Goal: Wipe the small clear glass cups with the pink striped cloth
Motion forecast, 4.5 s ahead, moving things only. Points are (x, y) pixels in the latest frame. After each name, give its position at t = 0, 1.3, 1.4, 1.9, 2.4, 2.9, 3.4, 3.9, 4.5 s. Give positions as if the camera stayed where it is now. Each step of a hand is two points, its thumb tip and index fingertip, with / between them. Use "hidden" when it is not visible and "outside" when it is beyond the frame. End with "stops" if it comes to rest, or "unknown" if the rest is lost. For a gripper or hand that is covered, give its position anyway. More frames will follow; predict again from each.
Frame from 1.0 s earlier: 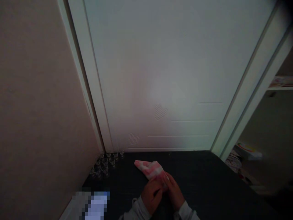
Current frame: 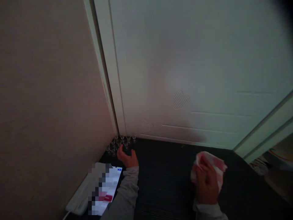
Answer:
pink and white striped cloth: (211, 166) (191, 173) (191, 173) (191, 173) (191, 173) (191, 173) (191, 173) (191, 173) (187, 169)
small clear stemmed glass cup: hidden (121, 150) (121, 150) (122, 150) (137, 151) (162, 166) (175, 183) (156, 153) (157, 155)
right hand: (197, 168)/(195, 166) (177, 171)/(174, 168) (176, 171)/(174, 169) (177, 171)/(174, 169) (179, 170)/(176, 168) (180, 170)/(178, 167) (179, 171)/(178, 166) (177, 170)/(177, 165) (179, 158)/(174, 160)

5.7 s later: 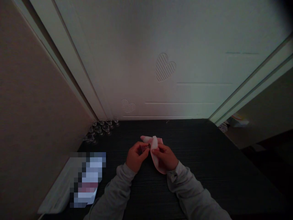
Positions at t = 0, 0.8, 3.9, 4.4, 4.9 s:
small clear stemmed glass cup: (149, 147) (155, 146) hidden hidden hidden
right hand: (150, 150)/(149, 148) (161, 139)/(156, 140) unknown

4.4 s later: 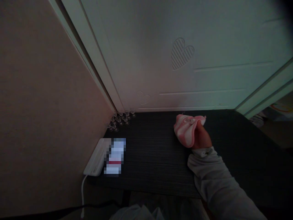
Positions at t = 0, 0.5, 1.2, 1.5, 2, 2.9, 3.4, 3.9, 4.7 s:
small clear stemmed glass cup: hidden hidden (171, 129) (168, 131) (168, 132) (168, 134) (168, 135) (165, 132) (169, 130)

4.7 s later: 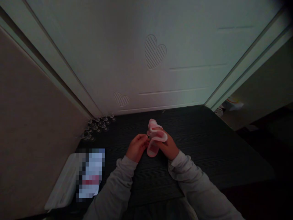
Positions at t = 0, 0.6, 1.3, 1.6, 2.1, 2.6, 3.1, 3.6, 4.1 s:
small clear stemmed glass cup: (149, 134) (146, 134) (145, 135) (148, 137) (148, 137) (146, 136) stops
left hand: (146, 134)/(147, 133) (142, 133)/(142, 131) (142, 134)/(141, 131) (145, 136)/(143, 135) (146, 137)/(144, 137) (147, 136)/(146, 134) stops
right hand: (153, 139)/(151, 130) (164, 131)/(150, 132) (150, 142)/(147, 135) (151, 140)/(149, 135) (150, 139)/(149, 135) (150, 140)/(147, 137) (150, 141)/(146, 136) (157, 132)/(147, 134) (155, 138)/(153, 137)

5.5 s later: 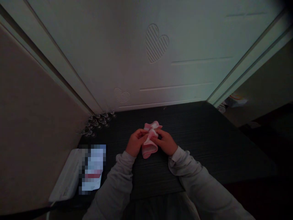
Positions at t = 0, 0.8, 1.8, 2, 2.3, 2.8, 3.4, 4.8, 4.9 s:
pink and white striped cloth: (151, 139) (154, 136) (156, 136) (155, 136) (156, 135) (155, 133) stops
left hand: (148, 132)/(149, 131) (147, 131)/(147, 129) (146, 130)/(147, 129) (145, 130)/(146, 128) (143, 128)/(146, 128) (147, 131)/(149, 129) (144, 129)/(146, 127) stops
right hand: (150, 138)/(148, 136) (153, 131)/(154, 129) (157, 126)/(157, 131) (157, 126)/(158, 131) (158, 126)/(158, 130) (154, 130)/(153, 129) (154, 132)/(154, 132) (152, 134)/(154, 134) (152, 134)/(154, 134)

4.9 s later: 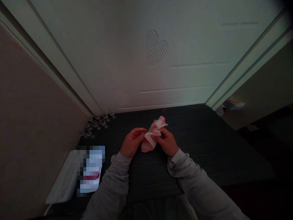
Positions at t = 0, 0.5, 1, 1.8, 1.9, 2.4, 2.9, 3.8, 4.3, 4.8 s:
small clear stemmed glass cup: hidden (143, 135) hidden hidden hidden hidden (148, 138) (152, 135) hidden hidden
left hand: (143, 130)/(144, 128) (142, 130)/(145, 132) (142, 130)/(144, 130) (143, 132)/(146, 133) (144, 132)/(147, 133) (144, 132)/(147, 133) (146, 133)/(149, 135) (151, 136)/(154, 138) (150, 136)/(152, 137) (149, 134)/(149, 132)
right hand: (152, 136)/(153, 136) (151, 137)/(152, 136) (151, 136)/(153, 137) (151, 136)/(154, 138) (151, 136)/(155, 138) (152, 136)/(154, 137) (155, 133)/(153, 134) (158, 129)/(157, 135) (155, 133)/(156, 134) (153, 133)/(155, 135)

